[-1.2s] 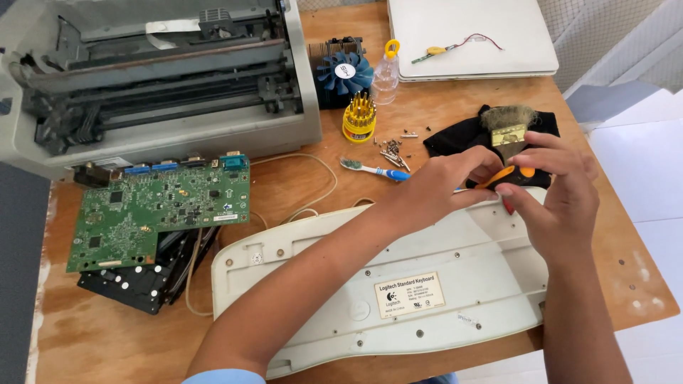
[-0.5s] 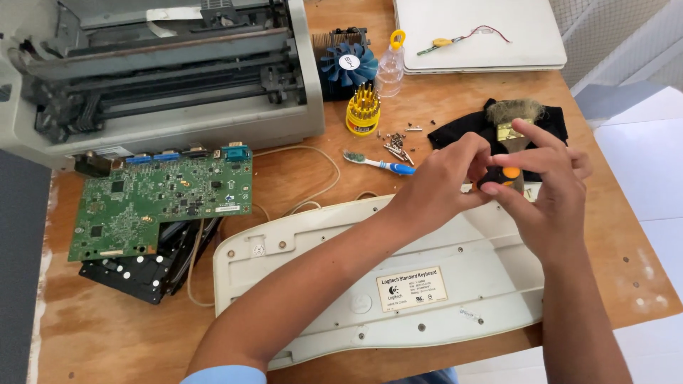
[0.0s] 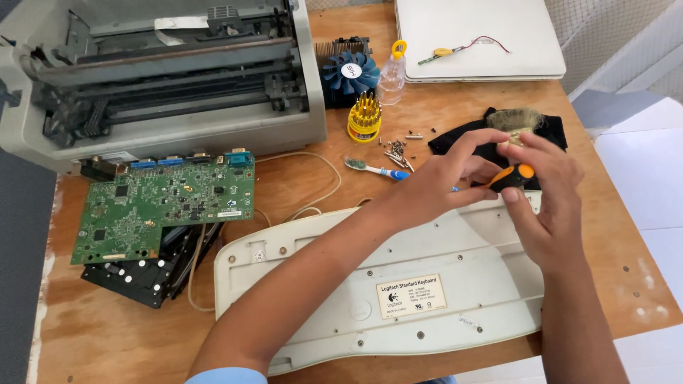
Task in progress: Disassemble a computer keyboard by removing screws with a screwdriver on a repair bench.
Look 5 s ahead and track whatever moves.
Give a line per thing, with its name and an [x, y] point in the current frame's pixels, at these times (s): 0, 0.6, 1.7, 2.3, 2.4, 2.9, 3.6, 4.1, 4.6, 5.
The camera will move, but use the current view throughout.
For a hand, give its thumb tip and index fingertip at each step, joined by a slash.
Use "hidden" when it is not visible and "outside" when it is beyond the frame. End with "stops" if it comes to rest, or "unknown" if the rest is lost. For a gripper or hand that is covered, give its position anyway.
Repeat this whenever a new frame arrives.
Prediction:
left hand: [497, 195]/[505, 143] [499, 196]/[473, 168] [498, 201]/[495, 164] [500, 201]/[470, 175] [496, 202]/[471, 176] [494, 199]/[495, 179] [494, 196]/[500, 176] [496, 196]/[496, 183] [496, 193]/[498, 180] [498, 203]/[483, 181]
right hand: [507, 186]/[509, 151] [507, 181]/[515, 162] [522, 187]/[521, 166] [497, 194]/[516, 165] [492, 195]/[517, 165] [500, 186]/[513, 147] [496, 180]/[544, 150] [498, 181]/[536, 153] [504, 182]/[539, 160] [504, 184]/[513, 159]

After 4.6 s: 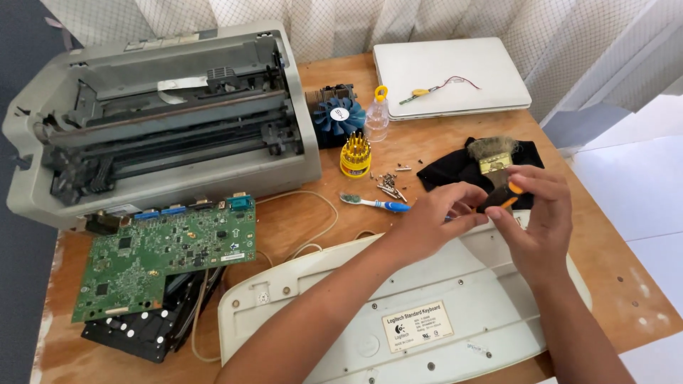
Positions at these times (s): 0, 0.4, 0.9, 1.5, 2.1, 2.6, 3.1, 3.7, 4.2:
black and orange screwdriver: [502, 197] [483, 202] [491, 201] [499, 201] [499, 196] [494, 198] [461, 178] [464, 177] [522, 181]
left hand: [486, 217]/[486, 205] [489, 227]/[473, 207] [486, 218]/[488, 198] [492, 217]/[477, 206] [484, 210]/[494, 187] [489, 219]/[484, 195] [473, 193]/[459, 175] [476, 193]/[458, 169] [469, 193]/[465, 164]
right hand: [492, 207]/[520, 184] [492, 208]/[496, 185] [485, 206]/[506, 186] [490, 204]/[508, 180] [497, 207]/[517, 179] [500, 205]/[507, 178] [529, 188]/[531, 174] [509, 195]/[504, 190] [507, 189]/[544, 152]

